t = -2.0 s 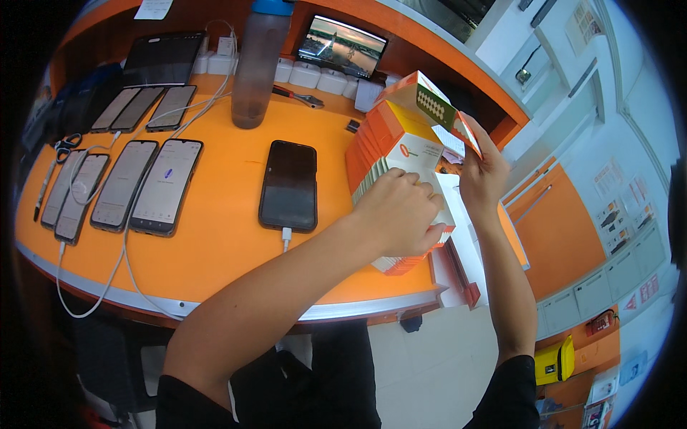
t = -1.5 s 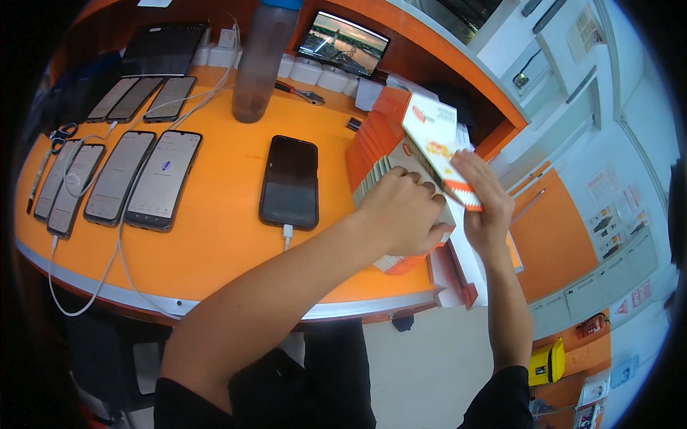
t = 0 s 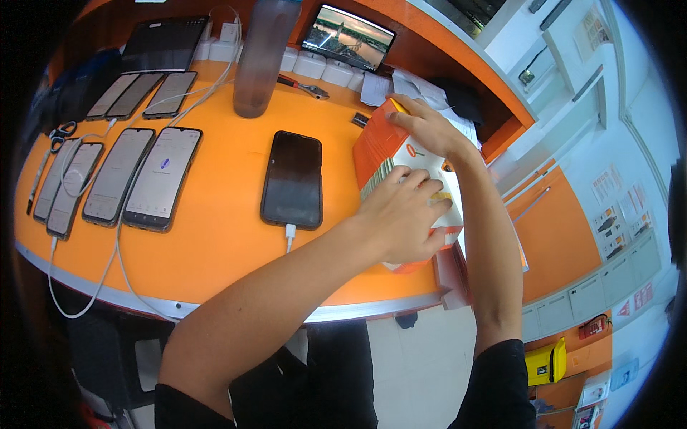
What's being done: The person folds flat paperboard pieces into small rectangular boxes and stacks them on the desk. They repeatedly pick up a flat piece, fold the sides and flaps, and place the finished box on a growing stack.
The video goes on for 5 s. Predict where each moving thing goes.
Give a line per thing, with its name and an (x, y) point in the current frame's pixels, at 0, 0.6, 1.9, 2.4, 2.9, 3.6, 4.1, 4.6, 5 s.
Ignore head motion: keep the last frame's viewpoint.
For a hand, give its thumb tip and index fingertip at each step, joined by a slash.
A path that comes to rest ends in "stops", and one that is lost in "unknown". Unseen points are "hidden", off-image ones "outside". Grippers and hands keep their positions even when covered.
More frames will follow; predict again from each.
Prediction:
folded orange, white and green paperboard box: (421, 161) (416, 166) (457, 156) stops
printed paperboard box blank: (457, 268) (457, 268) (472, 254) (473, 260) (512, 245) (438, 325) (436, 375) (418, 419) (417, 401)
left hand: (437, 234)/(445, 206) (439, 238)/(449, 220) (482, 169)/(474, 158) outside unknown
right hand: (392, 117)/(393, 97) (383, 125)/(382, 109) (463, 268)/(458, 262) (472, 264)/(474, 274) (524, 245)/(519, 258) (416, 385)/(397, 350) (360, 377)/(356, 356) (366, 410)/(364, 391) (360, 402)/(360, 384)

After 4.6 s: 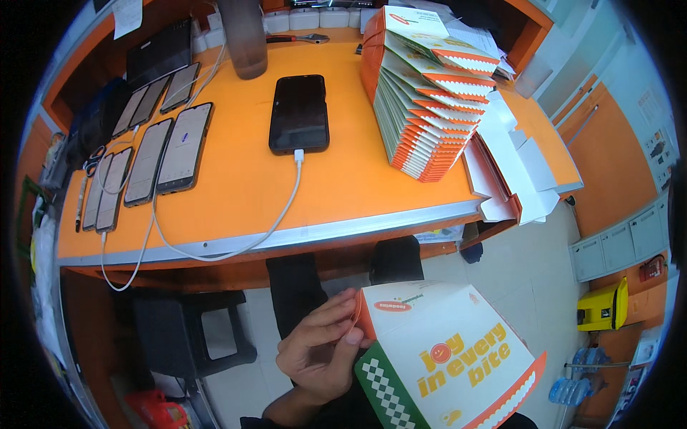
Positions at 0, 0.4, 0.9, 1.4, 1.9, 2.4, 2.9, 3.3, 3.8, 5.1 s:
printed paperboard box blank: (451, 356) (452, 333) (444, 326) (437, 318) (434, 312) (286, 289) (295, 307) (300, 304) (290, 300) (297, 330)
left hand: (360, 331)/(349, 324) (362, 326)/(354, 319) (360, 328)/(356, 319) (357, 324)/(353, 320) (366, 323)/(361, 304) (289, 295)/(271, 282) (308, 324)/(308, 308) (322, 299)/(316, 289) (322, 303)/(305, 291) (305, 332)/(284, 299)
right hand: (399, 343)/(396, 319) (394, 333)/(393, 312) (382, 330)/(380, 309) (376, 333)/(373, 315) (357, 334)/(353, 320) (362, 320)/(383, 282) (354, 306)/(339, 283) (351, 322)/(342, 309) (357, 305)/(359, 298) (352, 321)/(351, 311)

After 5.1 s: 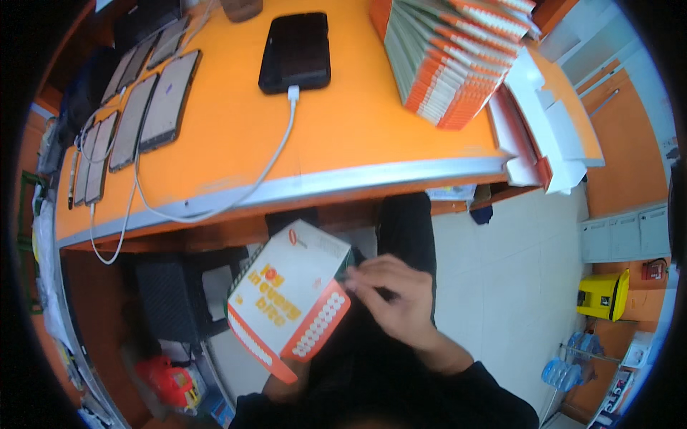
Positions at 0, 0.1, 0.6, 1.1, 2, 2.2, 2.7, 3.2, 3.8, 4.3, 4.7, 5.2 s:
printed paperboard box blank: (290, 295) (288, 285) (291, 287) (310, 274) (346, 304) (353, 296) (354, 300) (352, 305) (351, 308) (353, 307) (351, 306) (367, 297)
left hand: (300, 296)/(278, 259) (299, 297)/(279, 262) (306, 290)/(295, 259) (290, 258)/(295, 245) (333, 266)/(342, 225) (330, 251)/(335, 219) (323, 261)/(320, 240) (321, 266)/(315, 248) (321, 269)/(312, 250) (325, 280)/(315, 263) (331, 279)/(327, 266) (337, 285)/(343, 266)
right hand: (350, 285)/(349, 274) (349, 294)/(345, 283) (340, 297)/(333, 271) (361, 299)/(348, 277) (391, 266)/(362, 255) (376, 262)/(360, 244) (361, 259)/(364, 250) (347, 284)/(346, 272) (335, 282)/(331, 255) (338, 289)/(334, 268) (339, 288)/(337, 268) (345, 280)/(344, 259)

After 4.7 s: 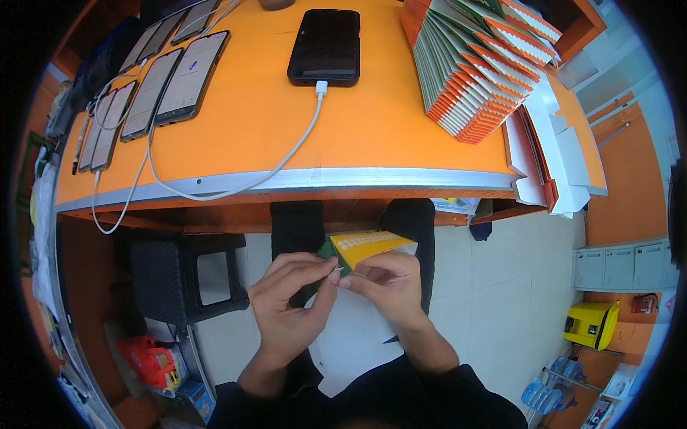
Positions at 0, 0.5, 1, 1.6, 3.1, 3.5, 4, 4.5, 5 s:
printed paperboard box blank: (352, 306) (368, 298) (340, 298) (353, 291) (350, 303) (350, 301) (348, 287) (347, 289) (342, 282)
left hand: (336, 276)/(334, 263) (340, 283)/(349, 265) (303, 262)/(297, 241) (335, 283)/(305, 247) (344, 279)/(338, 251) (345, 281)/(338, 253) (346, 281)/(340, 255) stops
right hand: (342, 286)/(342, 267) (348, 279)/(349, 258) (351, 305)/(357, 281) (386, 259)/(381, 238) (363, 270)/(362, 258) (361, 267)/(358, 262) (359, 275)/(357, 266) (360, 283)/(359, 275) (364, 291)/(362, 279)

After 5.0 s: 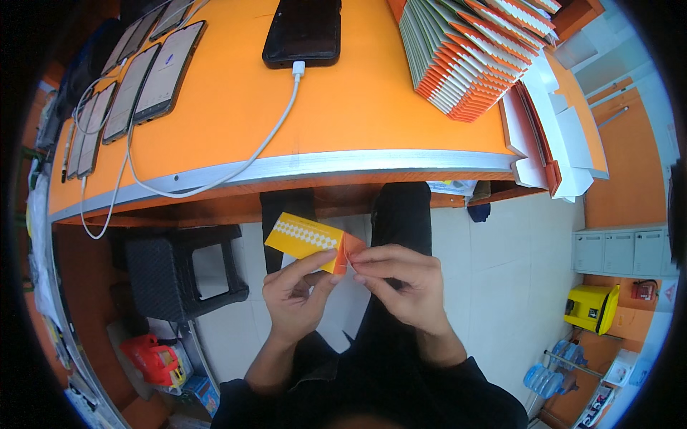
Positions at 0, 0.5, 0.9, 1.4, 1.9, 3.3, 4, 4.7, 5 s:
printed paperboard box blank: (333, 273) (326, 269) (331, 246) (342, 275) (347, 277) (357, 283) (360, 273) (365, 278) (364, 281)
left hand: (337, 276)/(330, 249) (311, 257)/(296, 238) (289, 250)/(275, 238) (335, 272)/(350, 248) (331, 265)/(334, 230) (324, 268)/(314, 257) (326, 267)/(320, 259) (339, 274)/(336, 265) (340, 272)/(335, 264)
right hand: (357, 282)/(353, 269) (339, 305)/(344, 260) (381, 275)/(383, 255) (370, 273)/(360, 262) (382, 249)/(361, 242) (354, 265)/(354, 245) (359, 264)/(352, 239) (350, 275)/(349, 259) (350, 276)/(348, 261)

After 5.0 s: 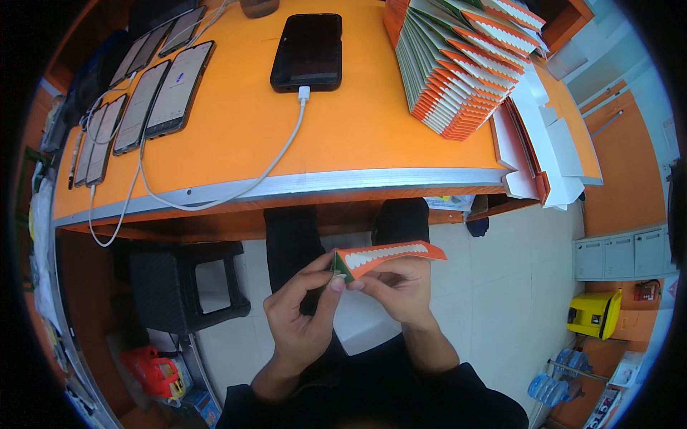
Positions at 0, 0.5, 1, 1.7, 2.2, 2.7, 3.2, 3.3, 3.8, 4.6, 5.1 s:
printed paperboard box blank: (365, 292) (370, 289) (372, 287) (370, 280) (361, 270) (364, 266) (364, 276) (364, 272) (370, 278) (359, 270) (358, 293)
left hand: (343, 283)/(338, 275) (345, 286)/(339, 278) (350, 292)/(341, 287) (348, 294)/(341, 291) (340, 288)/(330, 285) (344, 288)/(335, 284) (342, 288)/(337, 278) (342, 288)/(337, 279) (343, 291)/(341, 279) (341, 294)/(332, 273) (323, 283)/(328, 279)
right hand: (352, 287)/(350, 273) (354, 289)/(352, 274) (354, 296)/(351, 277) (354, 295)/(351, 281) (349, 288)/(345, 271) (352, 285)/(347, 273) (352, 284)/(348, 274) (351, 285)/(348, 274) (354, 290)/(352, 274) (344, 291)/(337, 270) (332, 294)/(340, 286)

